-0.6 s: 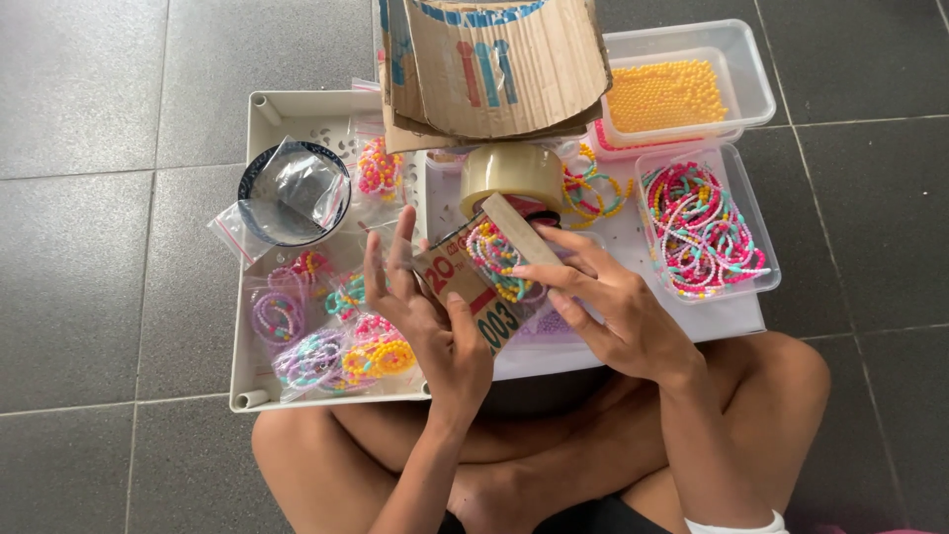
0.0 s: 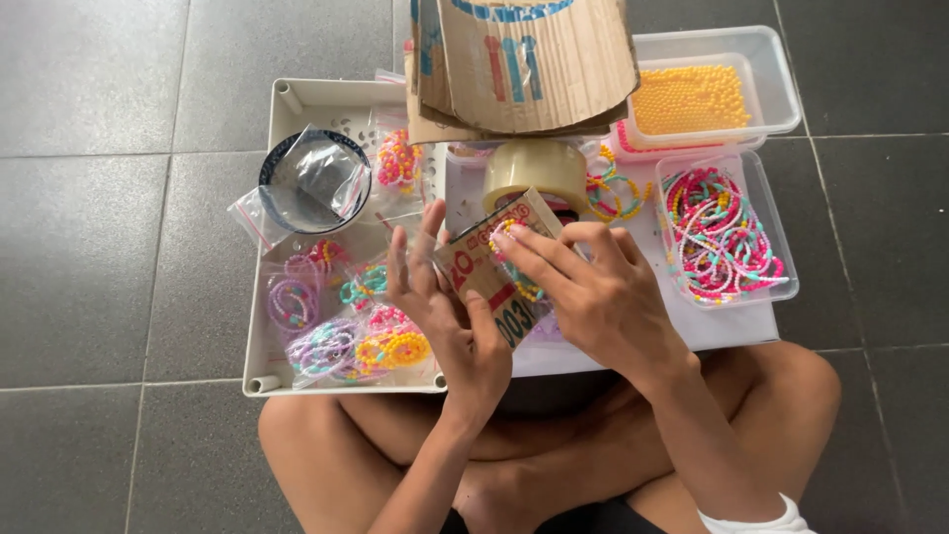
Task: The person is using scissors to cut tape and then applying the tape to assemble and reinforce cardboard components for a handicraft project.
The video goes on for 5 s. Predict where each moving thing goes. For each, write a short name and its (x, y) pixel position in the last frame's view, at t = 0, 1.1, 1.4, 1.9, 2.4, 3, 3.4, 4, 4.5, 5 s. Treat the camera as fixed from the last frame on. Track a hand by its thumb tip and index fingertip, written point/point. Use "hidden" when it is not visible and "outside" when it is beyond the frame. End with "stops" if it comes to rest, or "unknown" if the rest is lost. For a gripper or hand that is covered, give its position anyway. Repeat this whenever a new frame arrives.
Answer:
small printed cardboard piece: (501, 264) (498, 268) (510, 276) (520, 282) (513, 282) (509, 282) (509, 281) (515, 274) (510, 269) (518, 266)
bunch of multicolored bead bracelets: (517, 261) (513, 264) (529, 268) (540, 278) (530, 277) (530, 280) (528, 282) (521, 277) (506, 282) (520, 279)
strip of clear tape: (417, 249) (441, 250) (476, 262) (489, 257) (488, 257) (481, 257) (470, 255) (485, 240) (480, 253) (482, 268)
left hand: (463, 295)/(396, 234) (477, 277)/(440, 227) (518, 285)/(466, 233) (518, 291)/(466, 239) (515, 286)/(473, 230) (513, 281)/(461, 235) (512, 279)/(448, 230) (510, 263)/(461, 215) (511, 257)/(477, 227) (504, 261)/(479, 244)
right hand: (547, 260)/(494, 238) (513, 269)/(511, 241) (519, 275)/(520, 269) (528, 291)/(517, 276) (543, 281)/(549, 269) (531, 294)/(526, 280) (548, 290)/(538, 282) (528, 277)/(532, 260) (522, 273)/(526, 267) (524, 277)/(536, 261)

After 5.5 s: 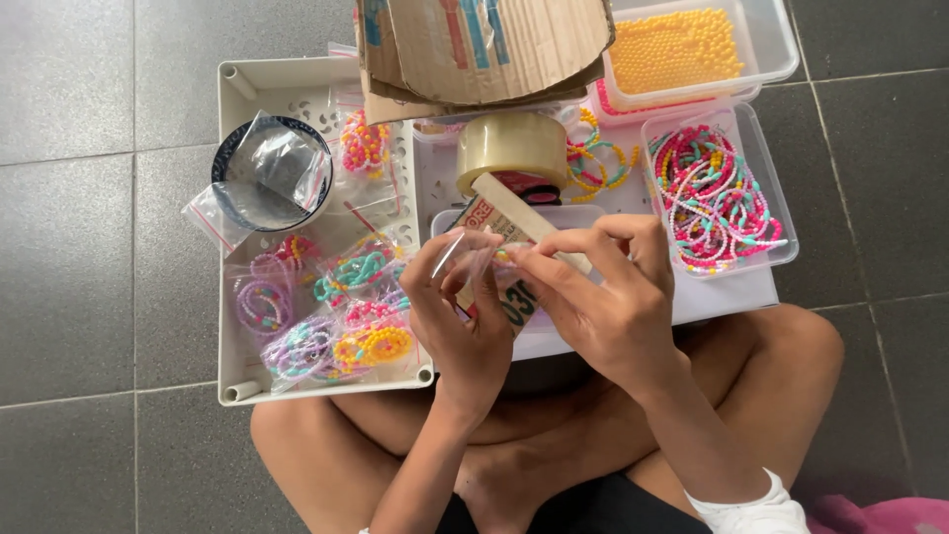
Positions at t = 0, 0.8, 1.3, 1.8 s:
strip of clear tape: (463, 257) (451, 233) (457, 231) (465, 240)
left hand: (489, 248)/(456, 230) (492, 246)/(450, 210) (491, 244)/(453, 214) (491, 244)/(460, 218)
right hand: (522, 256)/(516, 258) (504, 252)/(500, 246) (502, 258)/(500, 266) (511, 256)/(503, 252)

